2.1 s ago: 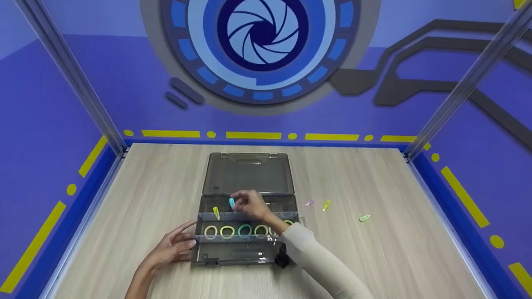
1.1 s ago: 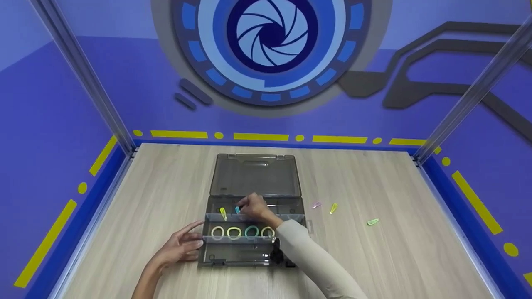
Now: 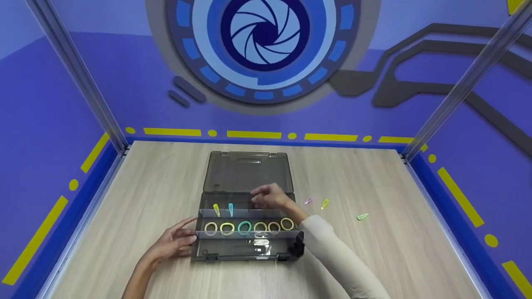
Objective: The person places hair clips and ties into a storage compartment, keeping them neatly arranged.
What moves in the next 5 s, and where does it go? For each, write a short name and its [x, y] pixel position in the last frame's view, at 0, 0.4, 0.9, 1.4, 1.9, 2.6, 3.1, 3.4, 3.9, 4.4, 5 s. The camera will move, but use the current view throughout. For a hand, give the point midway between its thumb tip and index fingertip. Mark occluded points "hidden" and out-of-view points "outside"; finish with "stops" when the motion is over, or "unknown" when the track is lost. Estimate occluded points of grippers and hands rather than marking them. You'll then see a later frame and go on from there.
yellow hair clip: [324, 203] [324, 203] [324, 203] [324, 203] [325, 204] [325, 204] [327, 206] [326, 209] [323, 206] [319, 203] [309, 198]
right hand: [257, 200] [276, 196] [310, 191] [329, 200] [332, 205] [329, 207] [330, 211] [329, 213] [327, 212] [321, 208] [311, 202]

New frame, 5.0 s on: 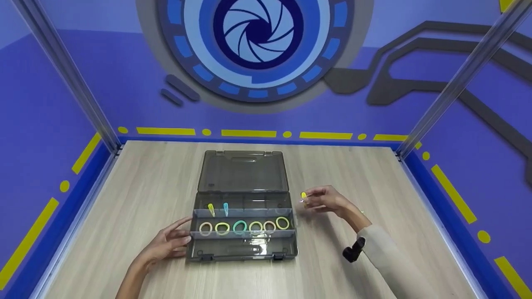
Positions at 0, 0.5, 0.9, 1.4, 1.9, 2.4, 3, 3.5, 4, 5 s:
yellow hair clip: [304, 197] [289, 191] [276, 187] [261, 188] [252, 198] [245, 202] [242, 207] stops
right hand: [306, 201] [293, 195] [280, 190] [264, 191] [255, 200] [251, 205] [249, 208] [249, 208] [259, 200] [315, 194]

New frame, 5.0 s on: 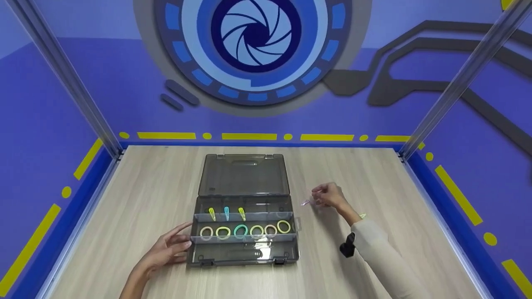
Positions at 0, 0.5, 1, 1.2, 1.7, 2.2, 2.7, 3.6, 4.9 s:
pink hair clip: [305, 202] [305, 202] [303, 204] [304, 204] [307, 204] [306, 202] [310, 205] [303, 201] [274, 201]
right hand: [316, 197] [313, 207] [309, 206] [309, 206] [311, 212] [309, 207] [313, 211] [308, 205] [279, 204]

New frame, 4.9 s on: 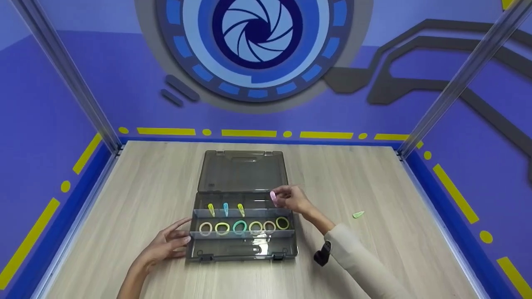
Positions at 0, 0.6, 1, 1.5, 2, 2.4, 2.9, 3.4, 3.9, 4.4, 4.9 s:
pink hair clip: [274, 198] [261, 199] [258, 204] [255, 206] stops
right hand: [278, 201] [266, 202] [264, 206] [260, 207] [262, 206] [274, 198] [314, 186] [345, 191] [360, 205] [359, 218] [355, 216]

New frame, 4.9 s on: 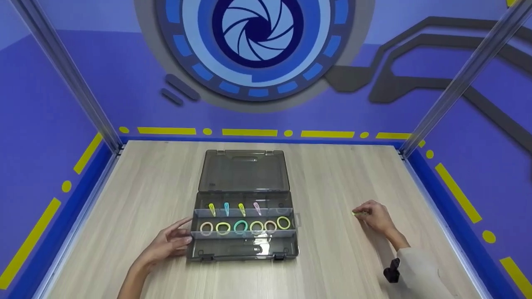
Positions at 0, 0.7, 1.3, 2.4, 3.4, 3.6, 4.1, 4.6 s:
light green hair clip: [356, 213] [356, 215] [359, 213] [328, 200] [296, 194] [289, 193] [280, 194] [275, 196]
right hand: [357, 216] [358, 217] [362, 215] [332, 204] [301, 196] [295, 196] [285, 197] [280, 199]

